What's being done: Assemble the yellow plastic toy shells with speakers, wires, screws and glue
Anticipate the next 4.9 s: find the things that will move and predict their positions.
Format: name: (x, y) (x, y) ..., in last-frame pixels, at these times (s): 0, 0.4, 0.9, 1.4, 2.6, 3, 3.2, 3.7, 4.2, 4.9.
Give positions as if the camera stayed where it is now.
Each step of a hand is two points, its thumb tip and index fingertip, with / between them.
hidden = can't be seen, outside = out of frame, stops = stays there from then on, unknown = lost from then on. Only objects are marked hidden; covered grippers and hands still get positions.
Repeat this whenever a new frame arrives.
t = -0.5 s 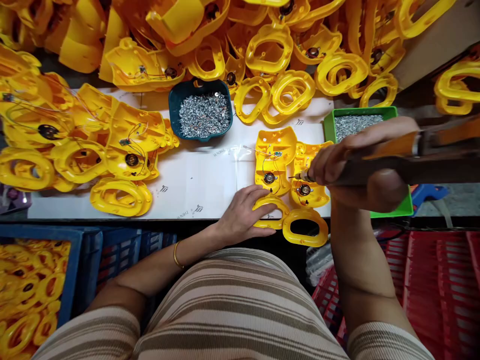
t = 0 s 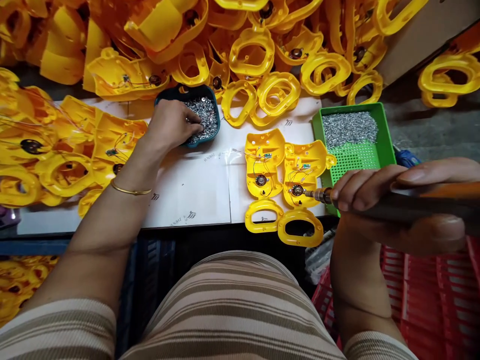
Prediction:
electric screwdriver: (409, 203) (390, 201) (368, 200) (350, 195) (336, 192) (337, 180) (328, 169) (319, 161) (336, 138) hidden
yellow toy shell with speaker: (263, 175) (263, 175) (263, 175) (263, 175) (263, 175) (259, 175) (259, 174) (257, 173) (252, 169) (261, 167)
small silver screws: (203, 126) (201, 111) (261, 193) (262, 195) (262, 196) hidden hidden hidden hidden hidden
left hand: (207, 125)/(195, 121) (205, 113)/(198, 107) (259, 200)/(263, 186) (259, 200)/(267, 183) (259, 199)/(270, 183) (269, 227)/(268, 210) (273, 236)/(274, 211) (267, 227)/(275, 215) (267, 228)/(276, 215) (289, 237)/(304, 213)
right hand: (453, 215)/(416, 186) (433, 210)/(391, 181) unknown

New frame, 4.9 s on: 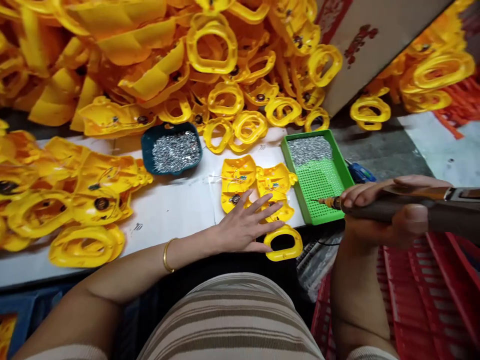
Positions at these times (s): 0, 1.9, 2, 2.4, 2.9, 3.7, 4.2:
blue hot glue gun: (361, 174) hidden outside (336, 253) (325, 243) stops
yellow toy shell with speaker: (276, 200) hidden (248, 214) (253, 221) (252, 216) stops

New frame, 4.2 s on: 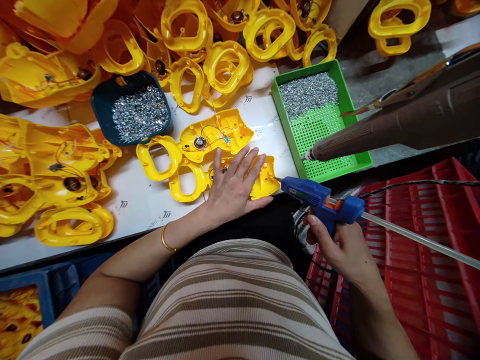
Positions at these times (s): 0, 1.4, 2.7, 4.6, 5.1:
blue hot glue gun: (323, 202) (326, 179) (302, 161) outside (441, 190)
yellow toy shell with speaker: (204, 140) (215, 140) (217, 141) (214, 149) (212, 142)
left hand: (271, 194)/(265, 157) (254, 145)/(237, 100) (262, 156)/(258, 112) (263, 158)/(256, 112) (233, 198)/(220, 162)
right hand: (306, 216)/(314, 236) (308, 192)/(298, 194) (287, 169)/(286, 183) outside/(411, 203) unknown

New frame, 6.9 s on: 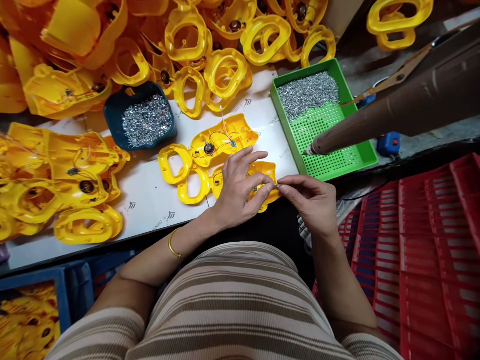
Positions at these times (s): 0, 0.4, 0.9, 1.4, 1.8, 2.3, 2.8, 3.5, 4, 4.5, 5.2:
yellow toy shell with speaker: (213, 146) (213, 146) (213, 146) (213, 146) (213, 146) (213, 146) (213, 146) (221, 141) (226, 147) stops
yellow toy shell with speaker: (236, 185) (236, 185) (236, 185) (234, 185) (227, 191) (224, 196) (221, 190) (214, 187) stops
left hand: (271, 183)/(270, 186) (268, 181)/(265, 185) (272, 186)/(266, 189) (270, 193)/(267, 196) (261, 198)/(261, 200) (257, 197)/(259, 179) (260, 187)/(260, 167) (240, 127)/(244, 123) (247, 127)/(245, 132) (250, 140)/(249, 145) (256, 143)/(254, 148)
right hand: (277, 184)/(277, 180) (288, 188)/(284, 178) (275, 195)/(273, 182) (275, 193)/(266, 182) (263, 199)/(259, 189) (254, 195)/(253, 188) (256, 144)/(256, 140) (236, 110)/(237, 107) (265, 114)/(262, 106) (259, 135)/(257, 135) (257, 136)/(254, 142)

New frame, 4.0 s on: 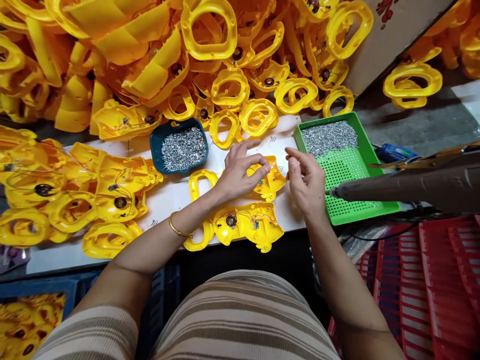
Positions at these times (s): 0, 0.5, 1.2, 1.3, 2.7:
yellow toy shell with speaker: (247, 180) (246, 182) (247, 182) (244, 183) (247, 164)
left hand: (269, 166)/(266, 169) (270, 176)/(268, 180) (275, 179)/(271, 182) (276, 178)/(274, 179) (279, 151)/(287, 133)
right hand: (289, 158)/(284, 149) (280, 175)/(275, 170) (279, 175)/(273, 176) (279, 173)/(275, 173) (284, 151)/(282, 143)

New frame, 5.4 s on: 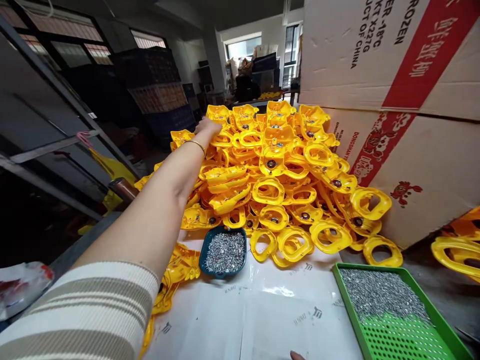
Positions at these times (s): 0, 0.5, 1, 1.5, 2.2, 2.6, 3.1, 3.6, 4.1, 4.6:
yellow toy shell with speaker: (176, 272) (176, 272) (176, 272) (156, 270) (184, 294) (263, 321) (292, 343) (292, 350) (294, 351) (290, 354)
yellow toy shell with speaker: hidden hidden hidden hidden (142, 330) (225, 348) (231, 340) (234, 344) stops
left hand: (222, 126)/(207, 123) (213, 117)/(206, 127) (156, 170)/(164, 180) (121, 307)/(119, 286) outside/(139, 350) outside outside/(208, 358) outside/(290, 346) outside outside

